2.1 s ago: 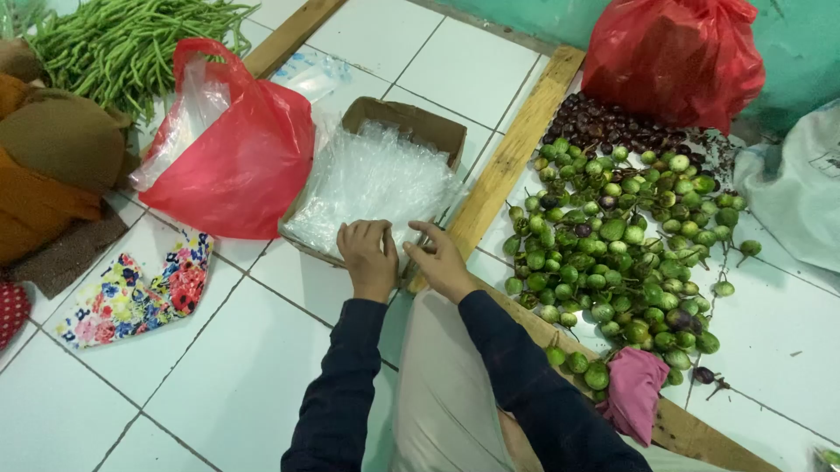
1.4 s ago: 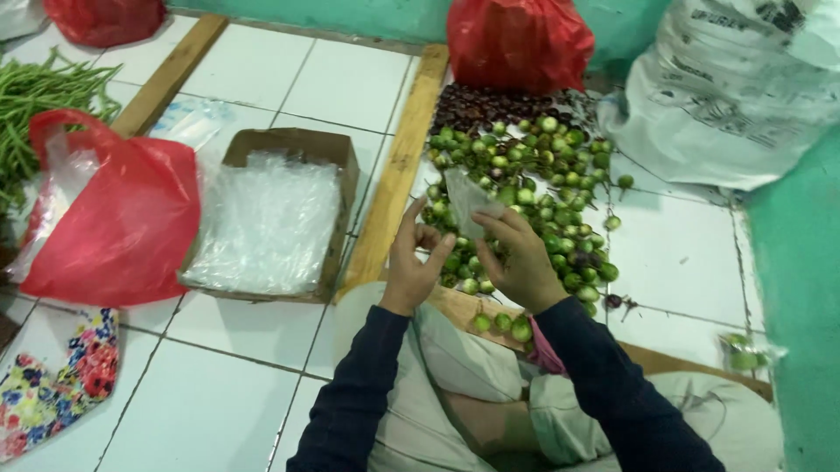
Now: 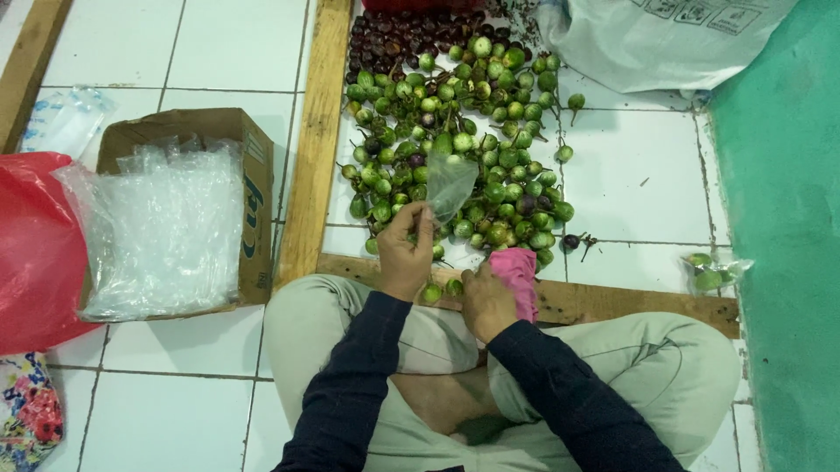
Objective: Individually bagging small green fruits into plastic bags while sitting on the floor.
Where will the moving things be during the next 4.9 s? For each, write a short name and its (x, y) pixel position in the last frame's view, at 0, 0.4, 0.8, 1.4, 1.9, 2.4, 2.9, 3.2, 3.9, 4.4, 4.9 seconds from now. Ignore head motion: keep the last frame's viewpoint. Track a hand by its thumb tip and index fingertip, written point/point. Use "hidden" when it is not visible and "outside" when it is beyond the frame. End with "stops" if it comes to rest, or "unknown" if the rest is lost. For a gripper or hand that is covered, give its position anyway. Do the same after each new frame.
small clear plastic bag: (449, 186) (446, 186) (462, 190) (469, 199) (466, 200) (472, 199) (470, 199) (454, 201) (492, 227) (503, 232) (478, 233)
larger round green fruit: hidden (472, 279) (502, 254) (498, 259) (497, 248) (497, 240) (498, 235) (496, 232) (498, 232) (501, 244) hidden
left hand: (422, 209)/(433, 206) (421, 216)/(426, 215) (452, 226)/(449, 226) (449, 232)/(452, 229) (475, 243)/(476, 242) (477, 257)/(476, 240) (477, 251)/(471, 249) (488, 254)/(485, 268) (463, 218)/(465, 241) (470, 215)/(473, 215) (456, 216)/(465, 210)
right hand: (467, 301)/(468, 285) (465, 294)/(472, 275) (504, 268)/(497, 234) (498, 274)/(494, 244) (493, 262)/(497, 233) (491, 245)/(504, 233) (491, 240)/(509, 231) (495, 241)/(511, 227) (511, 238)/(512, 226) (527, 240)/(520, 227) (467, 300)/(467, 288)

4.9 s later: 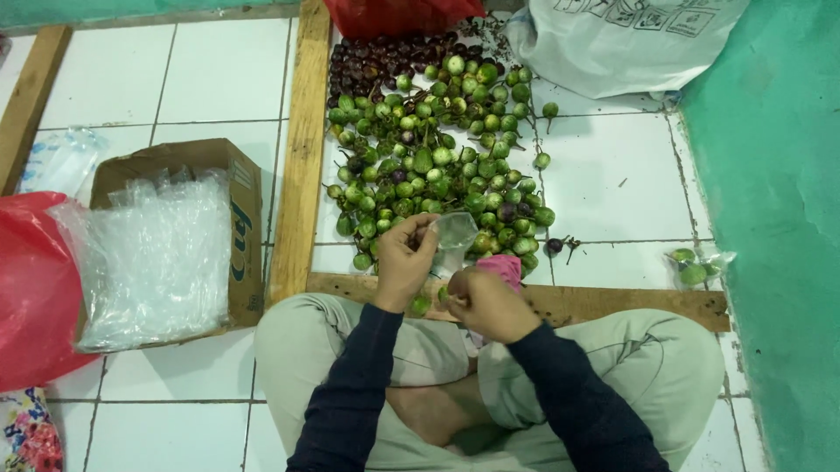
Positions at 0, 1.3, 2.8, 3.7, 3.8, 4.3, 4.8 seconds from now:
small clear plastic bag: (453, 240) (458, 258) (454, 258) (455, 251) (455, 250) (463, 246) (478, 269)
small round green fruit: (420, 304) hidden (462, 250) hidden hidden hidden hidden
left hand: (430, 225)/(439, 218) (450, 235)/(458, 235) (444, 238)/(451, 236) (442, 251)/(448, 238) (443, 255)/(449, 239) (451, 253)/(460, 230) (466, 236)/(471, 198)
right hand: (449, 306)/(450, 295) (463, 248)/(460, 243) (457, 262)/(458, 239) (461, 271)/(455, 269) (456, 272)/(452, 267) (464, 272)/(459, 265) (483, 248)/(465, 240)

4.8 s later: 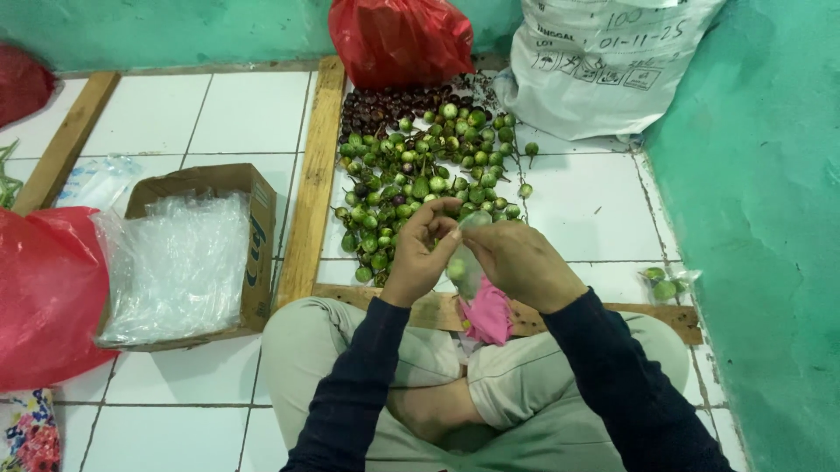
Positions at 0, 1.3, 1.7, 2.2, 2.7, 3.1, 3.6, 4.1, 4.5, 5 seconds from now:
small clear plastic bag: (466, 260) (480, 320) (475, 338) (491, 293) (563, 334) (515, 334) (462, 281) (455, 278) (460, 278) (461, 284)
left hand: (456, 231)/(460, 200) (497, 302)/(493, 320) (490, 314)/(483, 333) (492, 282)/(480, 293) (529, 306)/(536, 310) (499, 323)/(503, 320) (459, 266)/(464, 257) (451, 268)/(456, 261) (463, 268)/(461, 262) (464, 275)/(458, 274)
right hand: (470, 243)/(456, 238) (512, 297)/(504, 290) (494, 314)/(485, 296) (517, 272)/(507, 286) (526, 309)/(522, 313) (486, 305)/(473, 304) (468, 264)/(462, 250) (458, 272)/(453, 252) (470, 266)/(465, 249) (469, 274)/(466, 274)

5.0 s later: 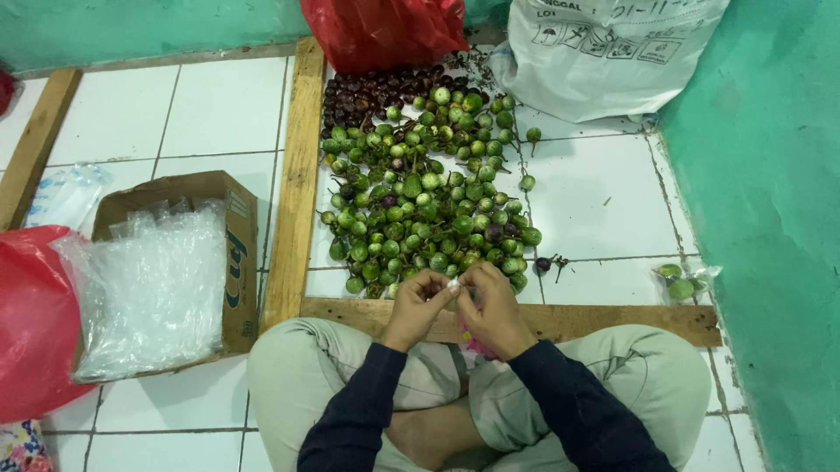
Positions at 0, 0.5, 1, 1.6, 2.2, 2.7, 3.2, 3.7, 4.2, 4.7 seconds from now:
small clear plastic bag: (454, 299) (460, 296) (547, 265) (639, 243) (665, 233) (670, 246) stops
pink cloth: (478, 344) (478, 344) (478, 344) (478, 344) (478, 344) (478, 344) (508, 313) (486, 297) (485, 283) (516, 325)
left hand: (458, 289)/(451, 287) (469, 280)/(465, 281) (547, 236)/(550, 228) (657, 253)/(608, 228) (655, 280)/(646, 266) (553, 302)/(557, 288) (495, 316)/(459, 306) (466, 323)/(465, 305) (457, 286)/(463, 286) (490, 249)/(489, 226)
right hand: (462, 288)/(459, 288) (472, 278)/(470, 277) (561, 236)/(562, 230) (676, 241)/(680, 238) (656, 235)/(672, 232) (595, 253)/(604, 245) (502, 298)/(516, 308) (471, 332)/(489, 315) (462, 326)/(462, 277) (468, 316)/(471, 315)

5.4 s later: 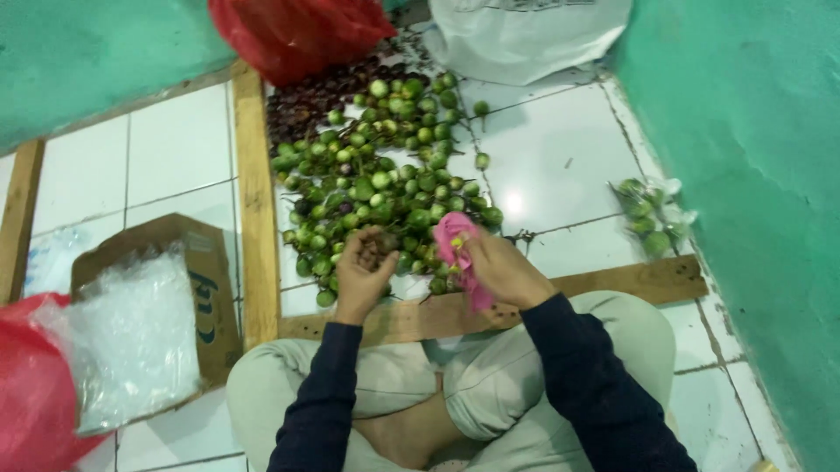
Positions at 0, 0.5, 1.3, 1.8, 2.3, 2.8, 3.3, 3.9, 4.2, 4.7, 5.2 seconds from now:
pink cloth: (461, 256) (426, 279) (441, 272) (432, 277) (428, 265) (407, 273) (430, 260) (413, 276) (411, 300) (419, 260) (411, 262)
small dark purple fruit: (386, 243) (405, 274) (415, 274) (410, 275) (410, 257) (407, 258) (404, 259) (392, 257) (386, 256) (376, 255) (399, 274)
left hand: (396, 255)/(378, 231) (426, 287)/(414, 261) (432, 285)/(427, 279) (429, 287)/(424, 271) (403, 265)/(406, 246) (401, 271)/(408, 261) (398, 265)/(402, 243) (393, 260)/(395, 250) (367, 255)/(372, 252) (388, 252)/(374, 236) (426, 276)/(416, 250)
right hand: (464, 236)/(465, 262) (433, 258)/(419, 251) (443, 253)/(433, 251) (425, 262)/(423, 267) (430, 254)/(423, 236) (408, 273)/(406, 254) (426, 252)/(444, 249) (410, 305)/(411, 252) (391, 316)/(406, 279) (426, 240)/(434, 242) (411, 258)/(402, 254)

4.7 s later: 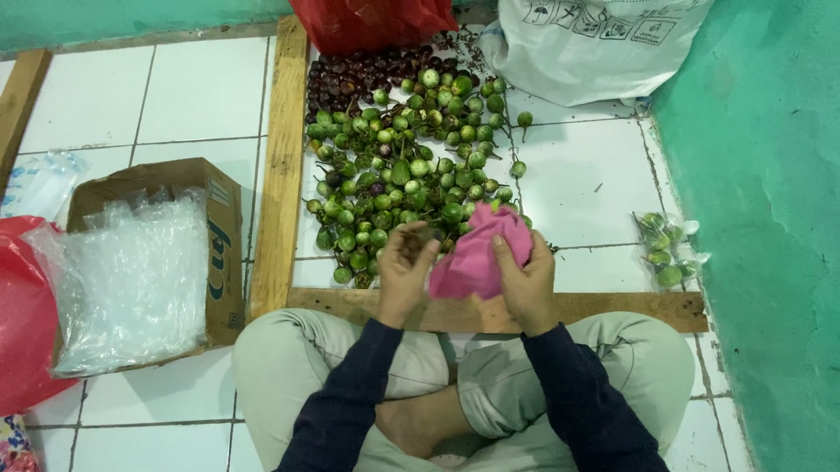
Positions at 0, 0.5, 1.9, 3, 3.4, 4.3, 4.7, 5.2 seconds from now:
small dark purple fruit: (423, 241) (444, 264) (454, 266) (451, 261) stops
left hand: (435, 241)/(423, 222) (471, 271)/(464, 244) (469, 266)/(467, 250) (435, 252)/(450, 258) (464, 271)/(447, 231) (467, 273)/(467, 246) (466, 270)/(460, 240) (464, 271)/(459, 241)
right hand: (489, 235)/(494, 239) (467, 251)/(454, 245) (471, 236)/(464, 235) (453, 261)/(466, 246) (458, 244)/(458, 266) (465, 232)/(456, 262) (457, 237)/(456, 263) (462, 248)/(459, 270)

